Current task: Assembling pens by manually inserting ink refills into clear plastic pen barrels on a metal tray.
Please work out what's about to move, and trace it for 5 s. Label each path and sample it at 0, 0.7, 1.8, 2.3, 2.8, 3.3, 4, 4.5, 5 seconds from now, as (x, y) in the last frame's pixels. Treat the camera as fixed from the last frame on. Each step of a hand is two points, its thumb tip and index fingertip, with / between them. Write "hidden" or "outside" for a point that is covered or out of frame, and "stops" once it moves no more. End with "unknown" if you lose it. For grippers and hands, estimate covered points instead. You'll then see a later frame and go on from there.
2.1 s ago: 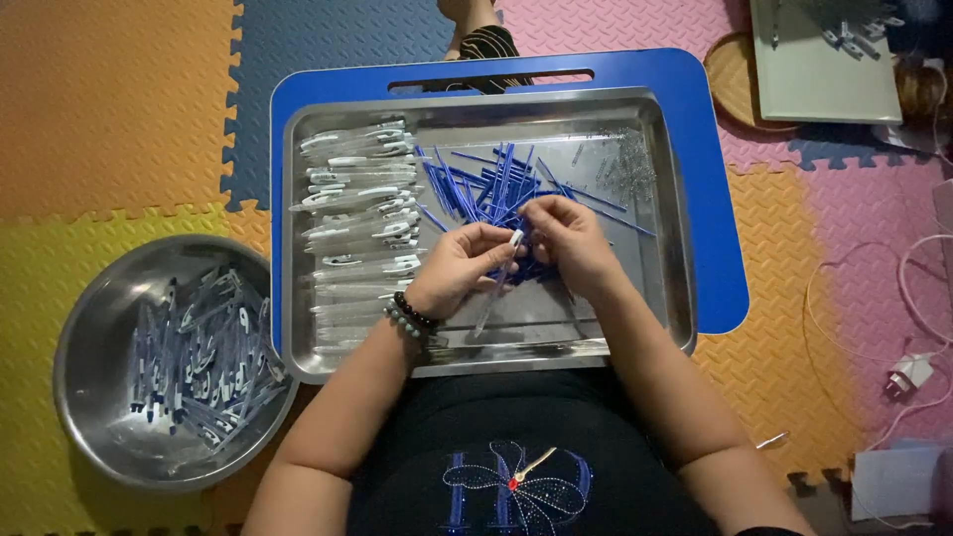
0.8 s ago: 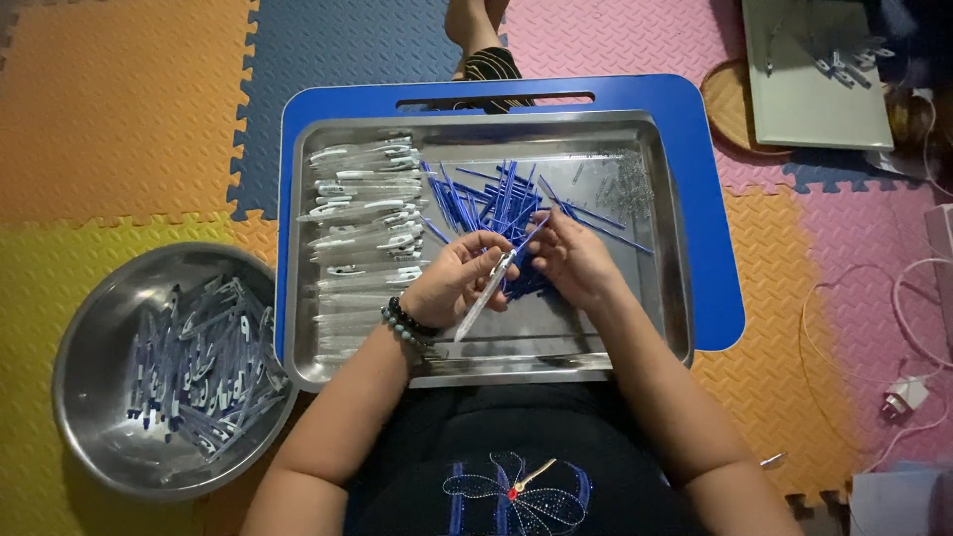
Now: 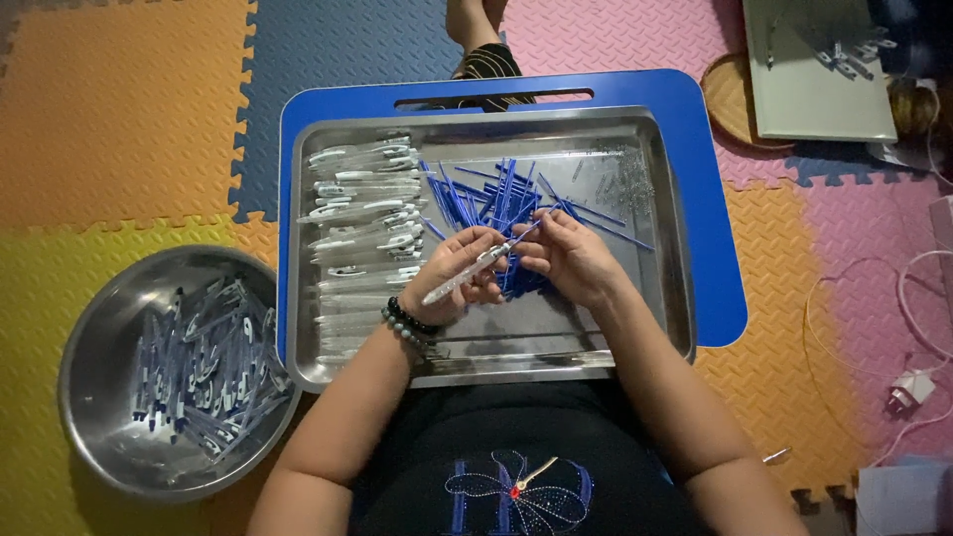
clear pen barrel with white clip: (463, 275) (482, 266) hidden (477, 211) stops
bunch of clear and blue pens: hidden hidden hidden (227, 346) (228, 327) (227, 334) (411, 294) (576, 300) (545, 321)
blue ink refill with metal tip: (517, 240) (591, 202) hidden hidden hidden hidden hidden hidden hidden
left hand: (485, 233)/(497, 237) (474, 225)/(479, 212) (230, 236)/(215, 201) (241, 361)/(202, 369) (270, 346)/(247, 344) (246, 360)/(228, 370) (410, 334)/(405, 273) (531, 336)/(546, 270) (479, 269)/(488, 266)
right hand: (550, 213)/(541, 213) (615, 181)/(600, 188) (654, 198)/(659, 186) (690, 188)/(675, 199) (676, 205)/(680, 199) (698, 219)/(702, 210) (687, 212)/(687, 207) (683, 213)/(684, 210) (694, 209)/(682, 209)

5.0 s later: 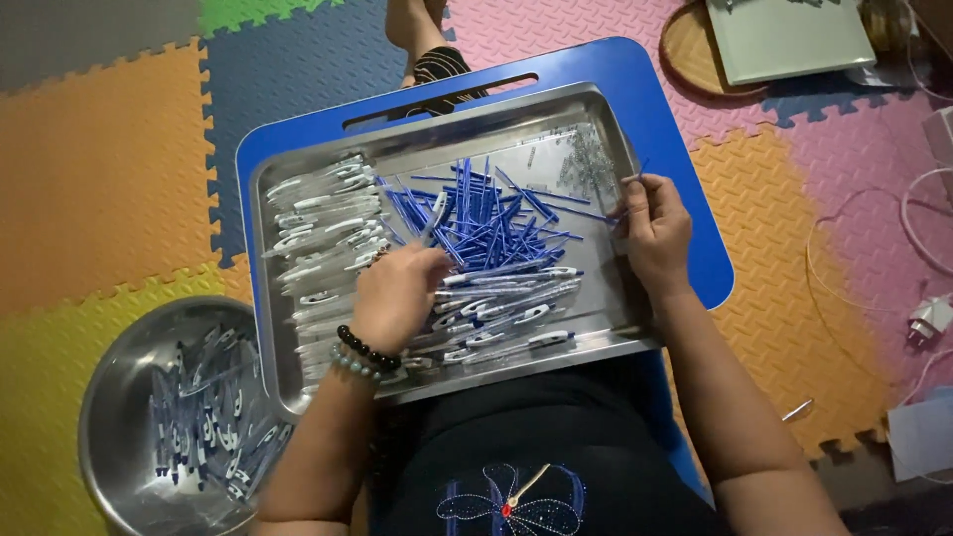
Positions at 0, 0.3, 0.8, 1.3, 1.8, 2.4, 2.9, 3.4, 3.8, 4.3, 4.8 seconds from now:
thin blue ink refill: (634, 176) (638, 174) (602, 185) (507, 175) (494, 216) (501, 226) (503, 233) (520, 201) (520, 193) (588, 164) (608, 171)
clear pen with white clip: hidden hidden (473, 275) (437, 227) (452, 251) (457, 252) (456, 251) (468, 266) (469, 286) (455, 309) (428, 291)
left hand: (437, 273)/(445, 270) (456, 274)/(468, 278) (445, 283)/(442, 273) (420, 200)/(426, 186) (433, 217)/(441, 199) (445, 230)/(444, 204) (449, 228)/(444, 206) (457, 235)/(457, 220) (470, 252)/(476, 238) (466, 274)/(481, 244) (434, 251)/(448, 225)
right hand: (637, 181)/(628, 184) (643, 181)/(631, 183) (589, 194)/(595, 186) (472, 187)/(478, 192) (461, 236)/(464, 222) (465, 250)/(466, 233) (462, 251)/(469, 237) (485, 223)/(477, 203) (476, 220)/(479, 227) (548, 159)/(534, 162) (577, 149)/(569, 156)

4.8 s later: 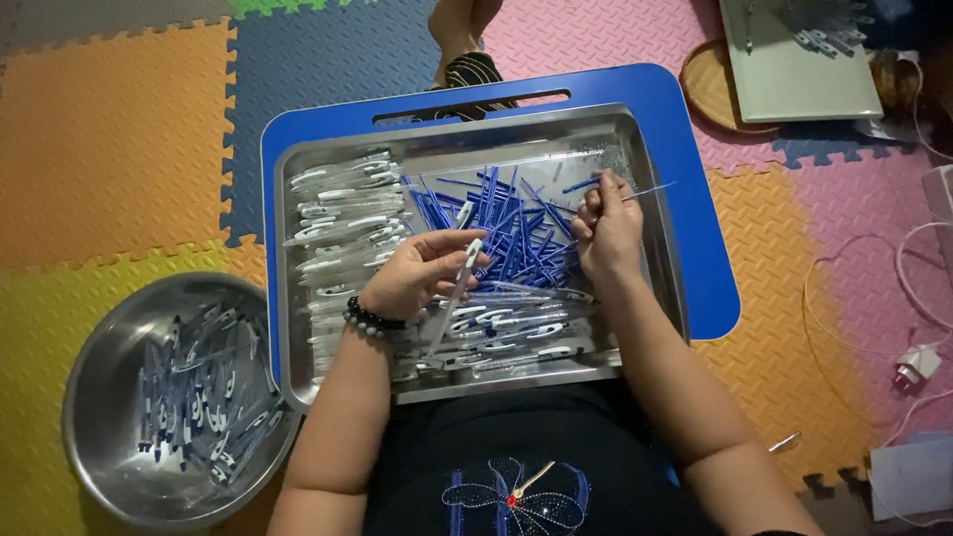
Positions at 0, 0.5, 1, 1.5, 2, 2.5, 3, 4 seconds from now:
clear pen barrel with white clip: (460, 222) (460, 222) (460, 222) (460, 222) (367, 195) (350, 184) hidden hidden
thin blue ink refill: (640, 194) (524, 203) (621, 165) (652, 157) (665, 154) (655, 158) (639, 161) (544, 208)
clear pen with white clip: (454, 295) (471, 290) (405, 217) (349, 229) hidden hidden hidden hidden
blue ink refill with metal tip: (491, 232) (502, 230) (580, 204) hidden hidden hidden hidden hidden
left hand: (465, 255)/(478, 232) (475, 253)/(487, 229) (412, 205)/(400, 184) (407, 221)/(408, 210) (393, 201)/(397, 189) (411, 190)/(422, 183) (513, 252)/(516, 255) (494, 246)/(480, 205)
right hand: (612, 170)/(603, 175) (517, 219)/(509, 223) (594, 169)/(593, 173) (634, 162)/(633, 166) (643, 162)/(638, 161) (631, 170)/(625, 170) (633, 165)/(626, 162) (508, 236)/(515, 215)

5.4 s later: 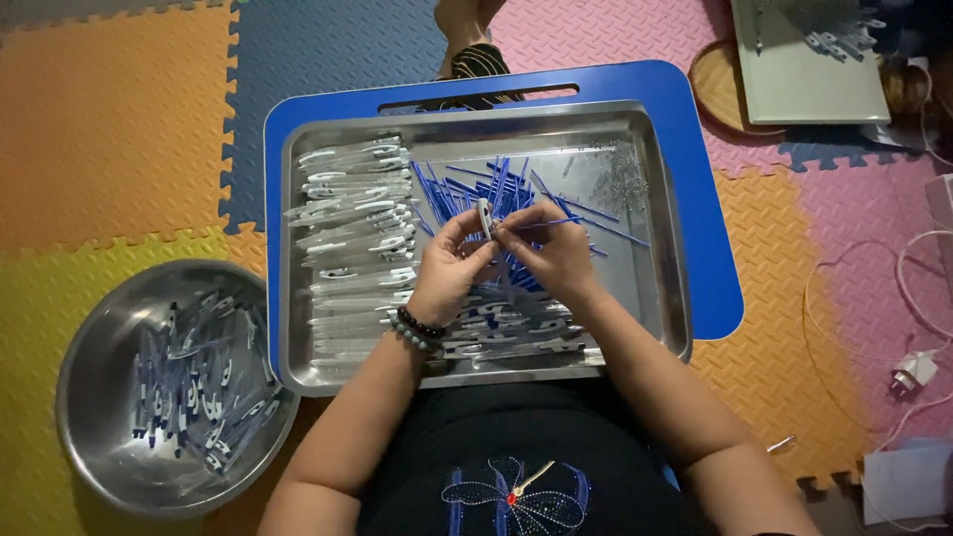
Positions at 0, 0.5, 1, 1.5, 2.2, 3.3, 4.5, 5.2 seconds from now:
thin blue ink refill: (539, 225) (537, 239) (565, 194) (563, 199) (546, 215) (530, 251) (582, 191) hidden
clear pen with white clip: (494, 247) (495, 249) (507, 262) (508, 275) (499, 256) (495, 252) (506, 296) (500, 302)
left hand: (496, 244)/(485, 212) (498, 244)/(484, 215) (508, 256)/(504, 224) (512, 272)/(515, 238) (497, 250)/(489, 212) (497, 247)/(476, 197) (510, 291)/(515, 224) (506, 285)/(515, 259)
right hand: (500, 239)/(508, 228) (496, 240)/(505, 234) (532, 208)/(523, 199) (523, 209)/(527, 217) (502, 238)/(510, 224) (491, 239)/(490, 235) (586, 172)/(580, 174) (564, 185)/(551, 195)

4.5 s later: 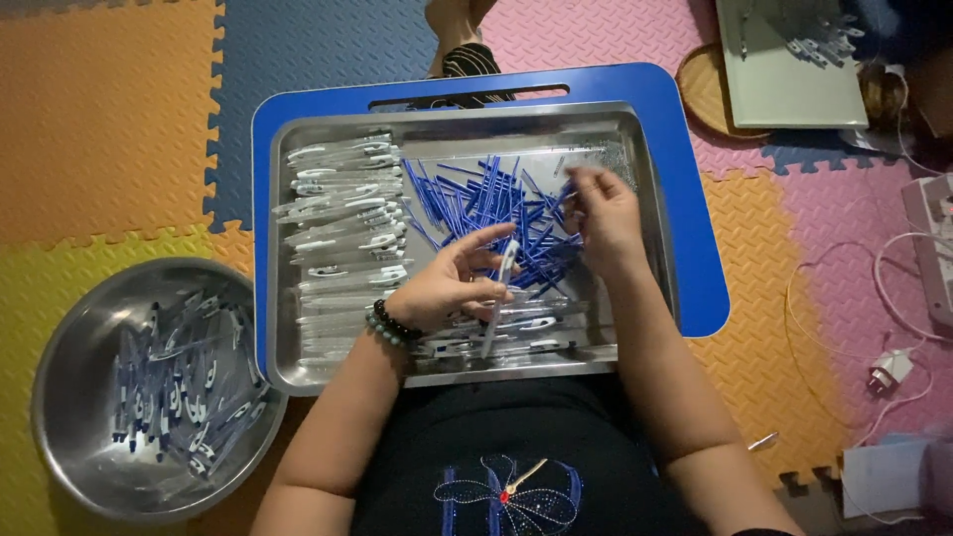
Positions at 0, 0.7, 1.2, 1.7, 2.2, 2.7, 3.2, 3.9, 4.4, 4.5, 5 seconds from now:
thin blue ink refill: (573, 191) hidden hidden hidden hidden hidden hidden hidden hidden hidden (597, 153)
clear pen with white clip: (499, 295) (493, 301) (491, 295) (493, 286) (495, 277) (492, 272) (434, 223) (323, 201) (352, 259) (356, 259) hidden
blue ink refill with metal tip: hidden (539, 204) (521, 219) (530, 205) (543, 193) (560, 182) (557, 190) (460, 225) (455, 195) (458, 194) hidden
left hand: (503, 290)/(507, 223) (498, 284)/(508, 258) (495, 280)/(502, 231) (497, 276)/(500, 225) (497, 269)/(503, 222) (494, 262)/(495, 212) (442, 217)/(454, 206) (327, 219)/(318, 195) (352, 266)/(365, 258) (353, 270)/(363, 254) (446, 285)/(451, 285)
right hand: (578, 171)/(572, 174) (555, 184)/(543, 194) (528, 205)/(516, 195) (530, 204)/(522, 176) (550, 190)/(551, 152) (568, 179)/(576, 138) (557, 186)/(554, 161) (464, 218)/(455, 213) (455, 228)/(464, 222) (458, 227)/(464, 221) (602, 174)/(606, 168)

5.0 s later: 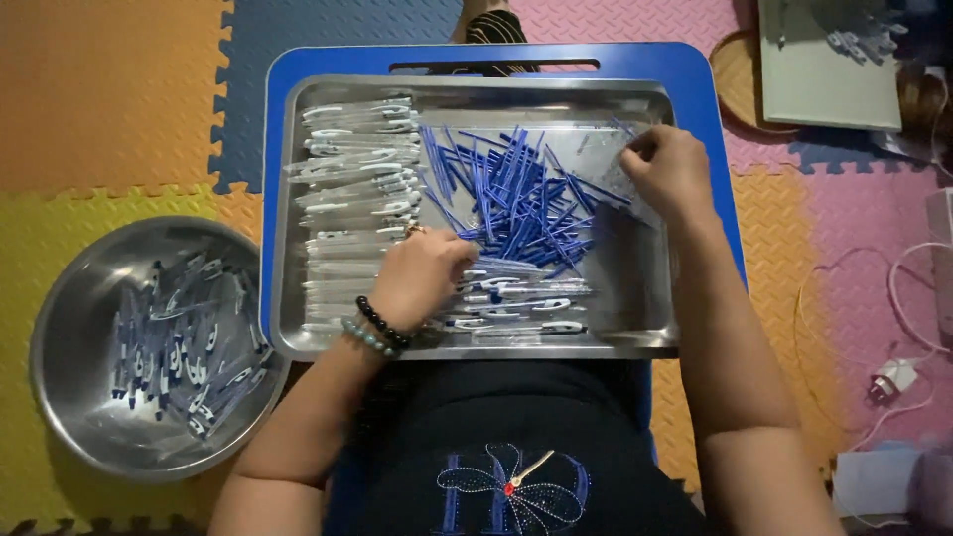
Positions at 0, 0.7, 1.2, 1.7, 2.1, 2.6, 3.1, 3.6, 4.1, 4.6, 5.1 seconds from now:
thin blue ink refill: (625, 134) (619, 148) (587, 178) (549, 205) (549, 217) (547, 218) (539, 239) (578, 189) (556, 180) hidden hidden
clear pen with white clip: (491, 265) (494, 241) (495, 219) (497, 239) (499, 243) (499, 246) (499, 243) (505, 269) (490, 273) (481, 250) (468, 264)
blue ink refill with metal tip: hidden hidden hidden hidden hidden hidden hidden hidden hidden (500, 227) (520, 214)
left hand: (462, 264)/(467, 265) (455, 249)/(455, 244) (491, 176)/(498, 168) (481, 197)/(499, 188) (487, 201)/(502, 190) (489, 203)/(502, 194) (494, 209)/(500, 194) (513, 232)/(517, 222) (500, 221)/(511, 208) (491, 215)/(499, 209) (489, 222)/(500, 216)
right hand: (629, 156)/(634, 151) (613, 144)/(592, 168) (561, 180)/(569, 175) (507, 225)/(517, 210) (505, 238)/(515, 221) (503, 238)/(514, 224) (500, 234)/(506, 233) (524, 200)/(527, 210) (542, 184)/(539, 176) (514, 212)/(509, 219) (542, 190)/(527, 194)

